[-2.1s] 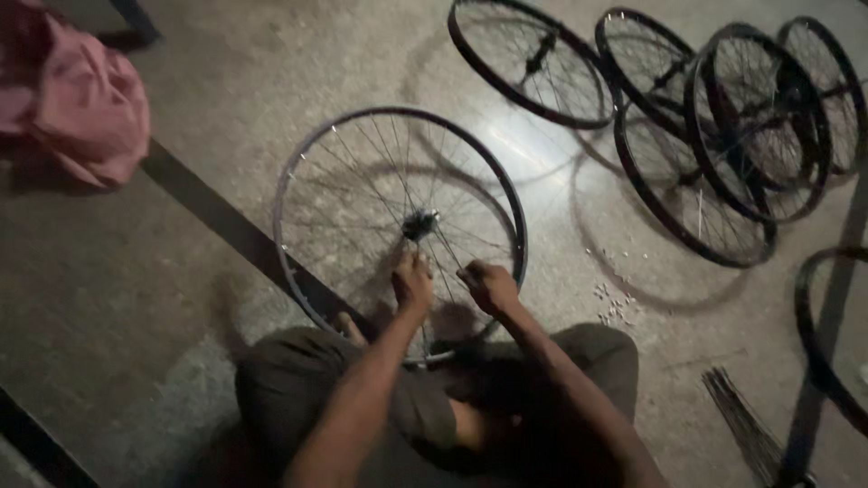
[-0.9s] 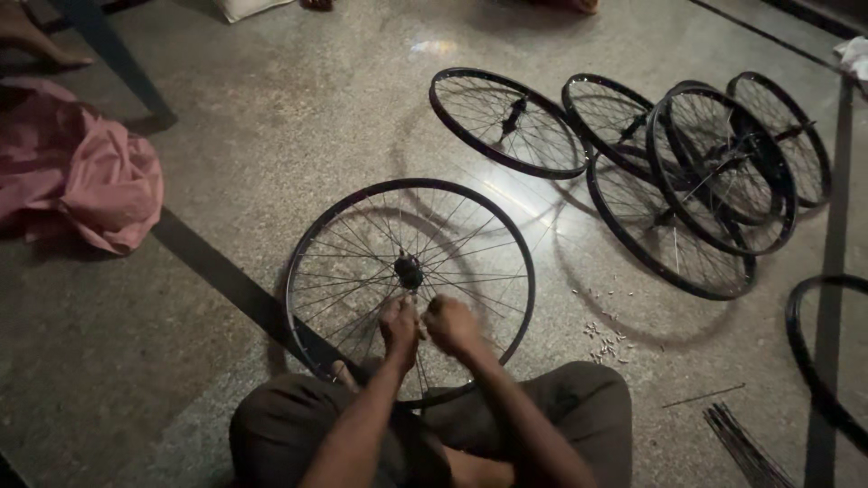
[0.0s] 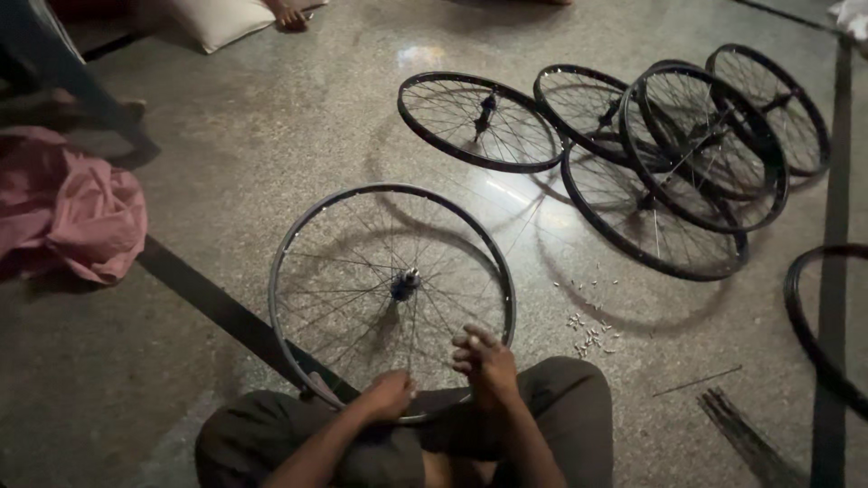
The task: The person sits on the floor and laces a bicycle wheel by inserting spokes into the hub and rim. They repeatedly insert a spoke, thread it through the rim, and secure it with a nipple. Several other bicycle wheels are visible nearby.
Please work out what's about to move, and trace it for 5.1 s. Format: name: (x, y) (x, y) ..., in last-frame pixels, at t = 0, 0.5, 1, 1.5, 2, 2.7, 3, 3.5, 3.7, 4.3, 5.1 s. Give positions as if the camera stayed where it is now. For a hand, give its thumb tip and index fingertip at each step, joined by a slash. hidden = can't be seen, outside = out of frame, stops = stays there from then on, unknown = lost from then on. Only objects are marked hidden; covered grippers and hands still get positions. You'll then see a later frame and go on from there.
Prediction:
partly laced black bicycle wheel: (393, 300) (375, 283) (370, 284) (371, 287) (366, 282) (362, 284) (361, 286) (360, 285) (363, 286) (355, 286) (355, 285)
left hand: (411, 393)/(405, 391) (439, 345)/(430, 337) (441, 342)/(432, 339) (448, 341)/(438, 336) (446, 332)/(435, 330) (442, 334)/(434, 332) (441, 335)/(434, 332) (439, 334)/(431, 330) (440, 335)/(433, 330) (440, 342)/(438, 344) (443, 343)/(440, 350)
right hand: (472, 340)/(466, 330) (499, 339)/(498, 328) (487, 345)/(488, 336) (465, 365)/(464, 356) (446, 373)/(445, 364) (452, 366)/(452, 358) (449, 367)/(449, 360) (451, 366)/(449, 357) (448, 362)/(451, 355) (447, 358)/(451, 352) (452, 352)/(452, 350)

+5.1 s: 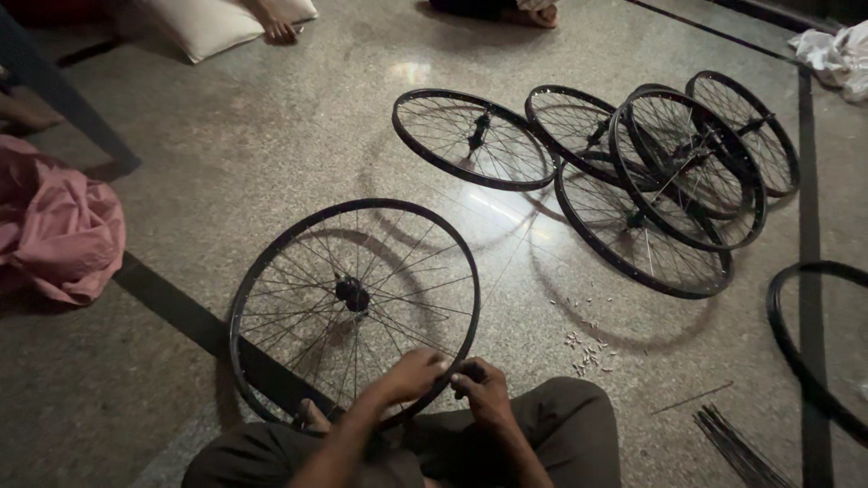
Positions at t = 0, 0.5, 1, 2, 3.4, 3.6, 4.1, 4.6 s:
left hand: (448, 368)/(444, 375) (444, 369)/(438, 370) (443, 371)/(436, 374) (427, 379)/(419, 361) (444, 362)/(441, 372) stops
right hand: (456, 377)/(457, 375) (587, 349)/(596, 335) (569, 354)/(582, 330) (578, 391)/(571, 373) (490, 344)/(489, 337) (471, 363)/(465, 356) (457, 379)/(454, 369) (450, 379)/(450, 374)

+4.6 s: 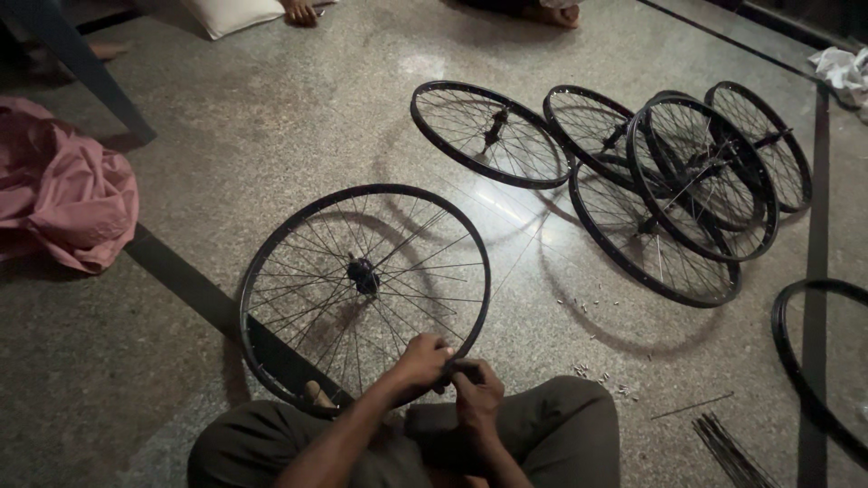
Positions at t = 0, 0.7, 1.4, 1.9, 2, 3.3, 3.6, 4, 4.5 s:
left hand: (453, 349)/(449, 360) (452, 349)/(449, 359) (447, 354)/(439, 366) (449, 353)/(444, 362) (449, 359)/(444, 364) (445, 357)/(438, 361) (435, 361)/(431, 366) (420, 334)/(405, 328) (423, 276)/(409, 262)
right hand: (455, 372)/(455, 367) (459, 368)/(460, 363) (452, 370)/(454, 363) (451, 370)/(453, 364) (450, 371)/(453, 365) (512, 340)/(507, 332) (494, 329)/(490, 326) (470, 335)/(472, 338) (454, 364)/(459, 371)

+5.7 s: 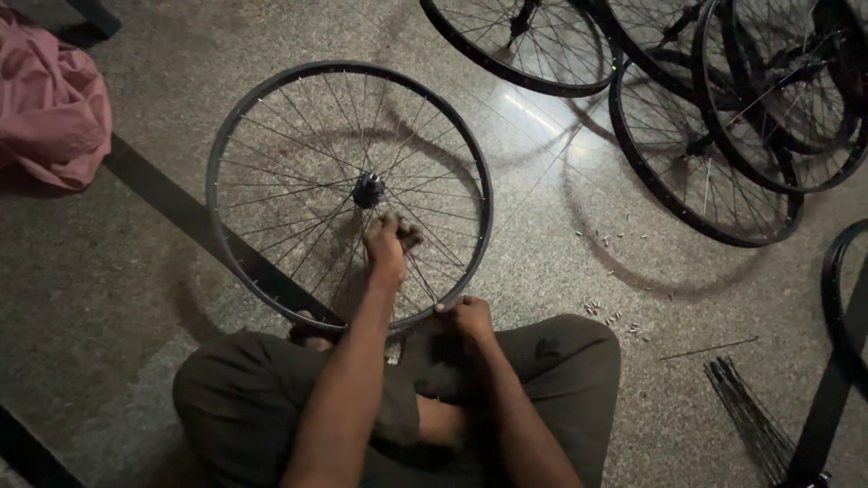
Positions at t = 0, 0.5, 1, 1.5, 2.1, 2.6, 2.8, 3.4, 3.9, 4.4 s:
partly laced black bicycle wheel: (351, 198) (343, 206) (351, 199) (352, 209) (347, 217) (347, 217) (347, 216) (346, 216) (339, 219) (342, 211)
left hand: (392, 215)/(399, 219) (386, 235)/(393, 237) (409, 267)/(410, 276) (429, 285)/(424, 283) (435, 279)/(431, 268) (436, 279)/(432, 266) (435, 279)/(431, 266) (434, 277)/(431, 265) (428, 274)/(421, 271) (438, 278)/(434, 279)
right hand: (442, 304)/(446, 308) (435, 308)/(442, 314) (437, 297)/(444, 307) (450, 292)/(451, 291) (460, 296)/(458, 293) (453, 299)/(453, 290) (447, 300)/(446, 294) (443, 302)/(444, 297) (441, 294)/(446, 290) (439, 294)/(440, 288)

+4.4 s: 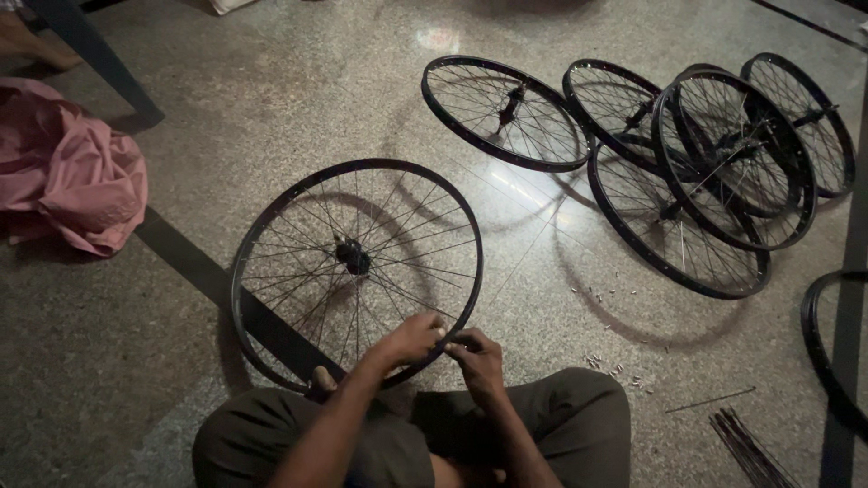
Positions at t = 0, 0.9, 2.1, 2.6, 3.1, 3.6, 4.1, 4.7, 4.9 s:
left hand: (446, 332)/(443, 335) (446, 335)/(443, 337) (418, 354)/(423, 336) (441, 332)/(433, 329) (442, 330)/(442, 339) (442, 329)/(439, 339) (444, 328)/(443, 342) (444, 331)/(444, 341) (442, 338)/(442, 345)
right hand: (449, 348)/(450, 342) (492, 339)/(485, 333) (465, 334)/(464, 332) (460, 342)/(459, 340) (459, 346)/(460, 339) (447, 351)/(447, 347) stops

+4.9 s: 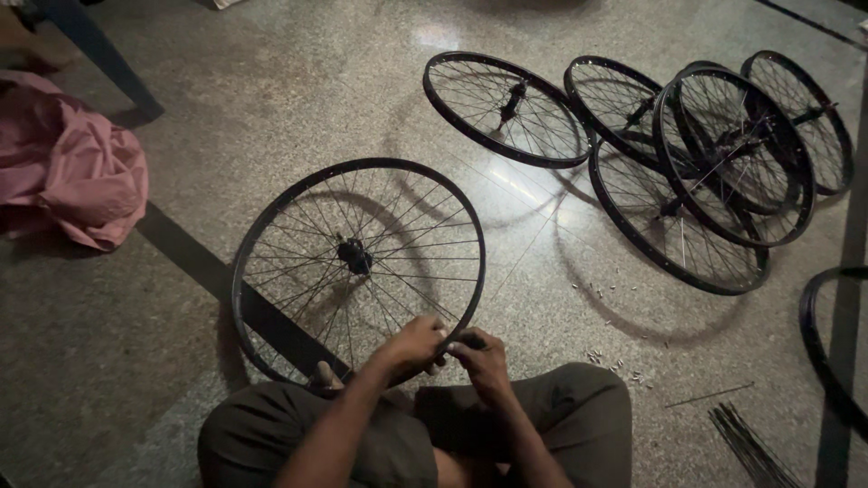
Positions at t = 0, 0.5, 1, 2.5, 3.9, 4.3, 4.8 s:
left hand: (446, 335)/(446, 341) (448, 323)/(439, 333) (448, 334)/(446, 337) (395, 274)/(376, 281) (408, 344)/(396, 329) (431, 340)/(420, 338) (436, 329)/(425, 324)
right hand: (452, 346)/(452, 343) (453, 345)/(453, 341) (464, 342)/(463, 337) (470, 328)/(474, 316) (452, 337)/(452, 335) (461, 340)/(460, 335) (456, 350)/(455, 344)

